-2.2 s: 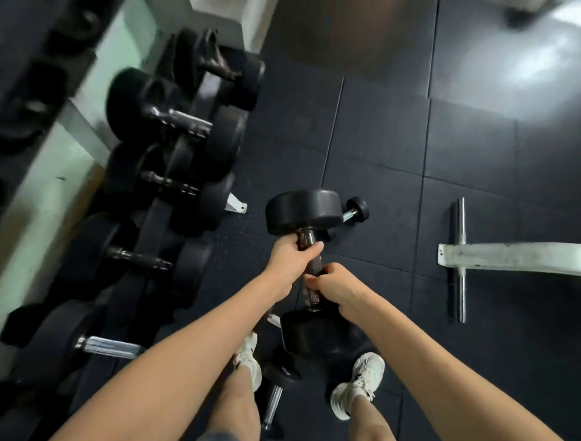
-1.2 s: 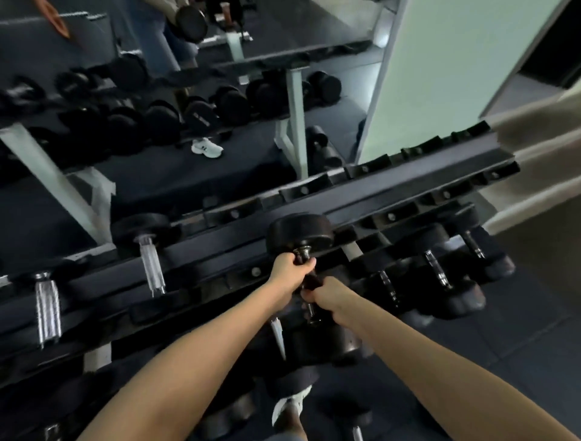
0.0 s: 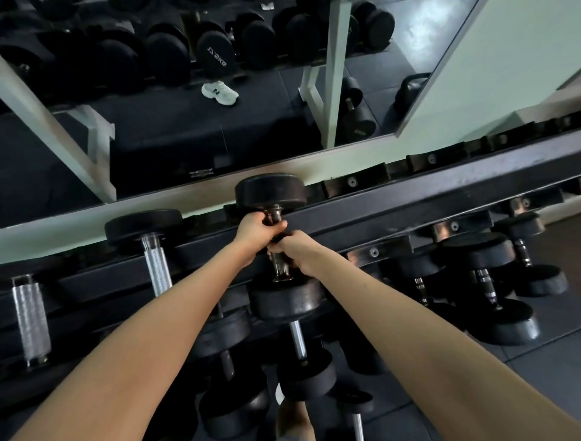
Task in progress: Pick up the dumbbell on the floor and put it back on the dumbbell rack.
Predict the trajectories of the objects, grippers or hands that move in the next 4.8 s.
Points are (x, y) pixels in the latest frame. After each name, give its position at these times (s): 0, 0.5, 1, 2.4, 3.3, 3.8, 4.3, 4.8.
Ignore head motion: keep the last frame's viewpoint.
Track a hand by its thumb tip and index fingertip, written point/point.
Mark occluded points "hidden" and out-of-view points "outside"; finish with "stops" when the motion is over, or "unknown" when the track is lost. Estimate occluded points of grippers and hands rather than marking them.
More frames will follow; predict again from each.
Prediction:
black 7.5 kg dumbbell with chrome handle: (358, 425) (358, 425) (358, 425) (362, 426) outside outside (489, 274) (396, 217)
left hand: (286, 223)/(278, 224) (287, 226)/(272, 237) outside (360, 414)/(359, 417) outside outside (499, 241)/(482, 239) (400, 183)/(389, 183)
right hand: (267, 248)/(270, 248) (315, 250)/(325, 237) outside (351, 427)/(352, 433) outside (553, 431)/(545, 425) (469, 282)/(463, 279) (389, 224)/(382, 220)

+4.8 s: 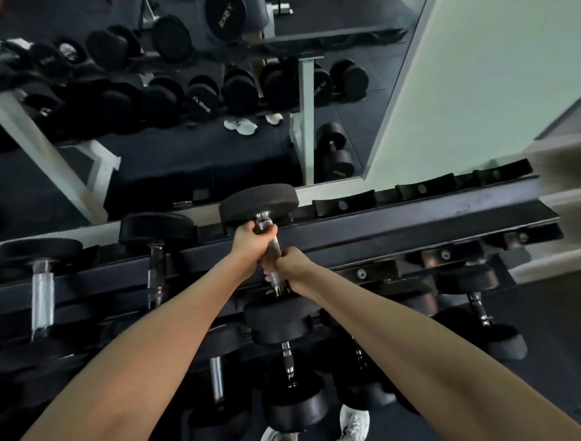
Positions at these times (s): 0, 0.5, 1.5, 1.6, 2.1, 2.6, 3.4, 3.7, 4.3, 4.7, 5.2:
black 7.5 kg dumbbell with chrome handle: (273, 259) (263, 253) hidden hidden hidden hidden hidden hidden (261, 250) stops
small black dumbbell with chrome handle: outside outside outside outside outside outside outside outside (461, 343) (375, 268) (350, 242)
left hand: (276, 227)/(271, 226) (269, 229)/(266, 226) outside outside outside outside outside outside (517, 395)/(473, 378) (403, 281)/(379, 286) (373, 239)/(356, 244)
right hand: (265, 266)/(268, 261) (255, 265)/(259, 264) outside outside outside outside outside outside (498, 339)/(495, 342) (381, 249)/(389, 251) (353, 219)/(357, 213)

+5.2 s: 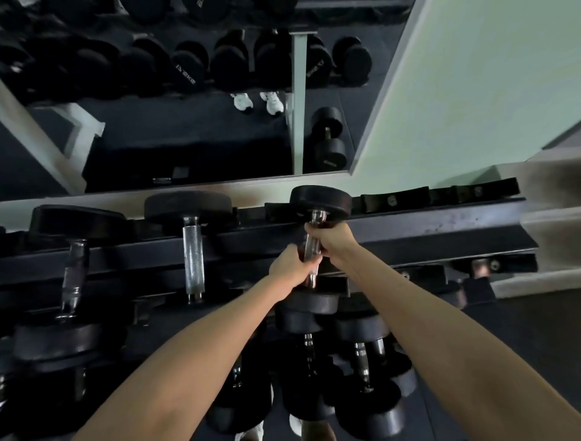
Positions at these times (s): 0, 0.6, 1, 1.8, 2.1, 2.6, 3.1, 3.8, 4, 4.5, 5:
left hand: (321, 256)/(306, 258) (310, 262)/(293, 257) (287, 295)/(274, 285) outside outside outside outside outside outside outside outside
right hand: (303, 231)/(309, 224) (315, 244)/(332, 243) (337, 334)/(356, 321) outside outside outside outside outside outside outside outside

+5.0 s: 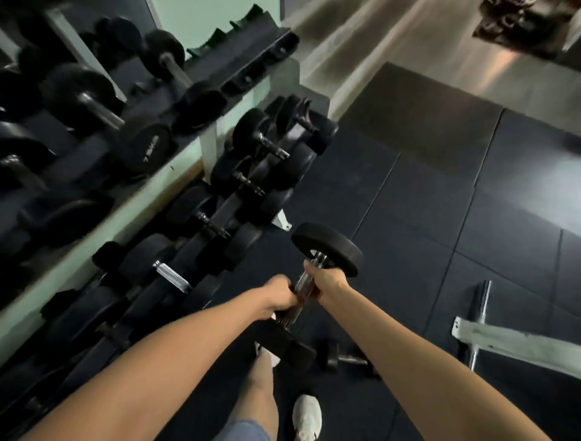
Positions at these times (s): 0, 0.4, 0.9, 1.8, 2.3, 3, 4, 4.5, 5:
black 7.5 kg dumbbell with chrome handle: (300, 292) (266, 166) (239, 80) (236, 55) (233, 40) stops
left hand: (307, 300)/(299, 298) (268, 167)/(261, 172) (243, 71)/(240, 76) (239, 44)/(240, 56) (236, 42)/(237, 47) (287, 87)/(282, 88) (372, 346)/(366, 347) (354, 361)/(348, 349) (355, 364)/(347, 360)
right hand: (299, 264)/(305, 270) (262, 143)/(267, 150) (227, 66)/(233, 65) (216, 45)/(218, 46) (222, 33)/(231, 28) (323, 118)/(334, 128) (391, 375)/(389, 382) (358, 356)/(354, 360) (363, 354)/(363, 354)

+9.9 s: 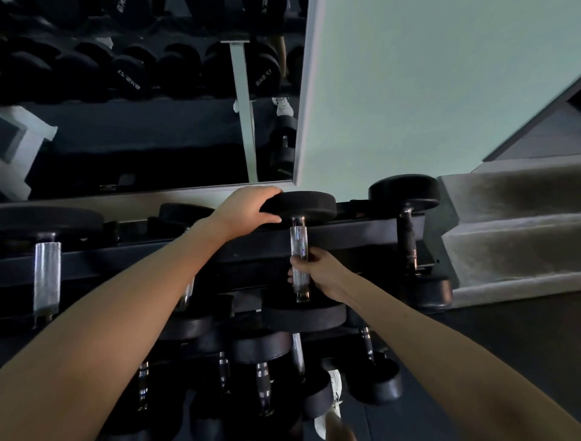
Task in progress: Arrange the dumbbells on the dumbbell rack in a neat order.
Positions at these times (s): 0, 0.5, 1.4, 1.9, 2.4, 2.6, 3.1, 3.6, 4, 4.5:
small black dumbbell with chrome handle: (187, 286) (187, 286) (187, 286) (187, 286) (187, 286) (187, 286) (182, 267) (185, 266) (178, 265) (176, 267)
left hand: (280, 218)/(279, 190) (275, 219)/(272, 191) (405, 268)/(389, 274) (417, 301)/(403, 278) (409, 291)/(392, 271) (350, 275)/(343, 267) (127, 229)/(131, 209) (166, 225)/(184, 197) (154, 229)/(166, 198) (145, 227)/(156, 195)
right hand: (290, 260)/(291, 257) (287, 260)/(289, 254) (409, 217)/(399, 226) (396, 215)/(385, 225) (398, 226)/(401, 232) (373, 224)/(367, 223) (179, 262)/(183, 282) (185, 258)/(194, 263) (177, 259)/(184, 263) (176, 258)/(185, 270)

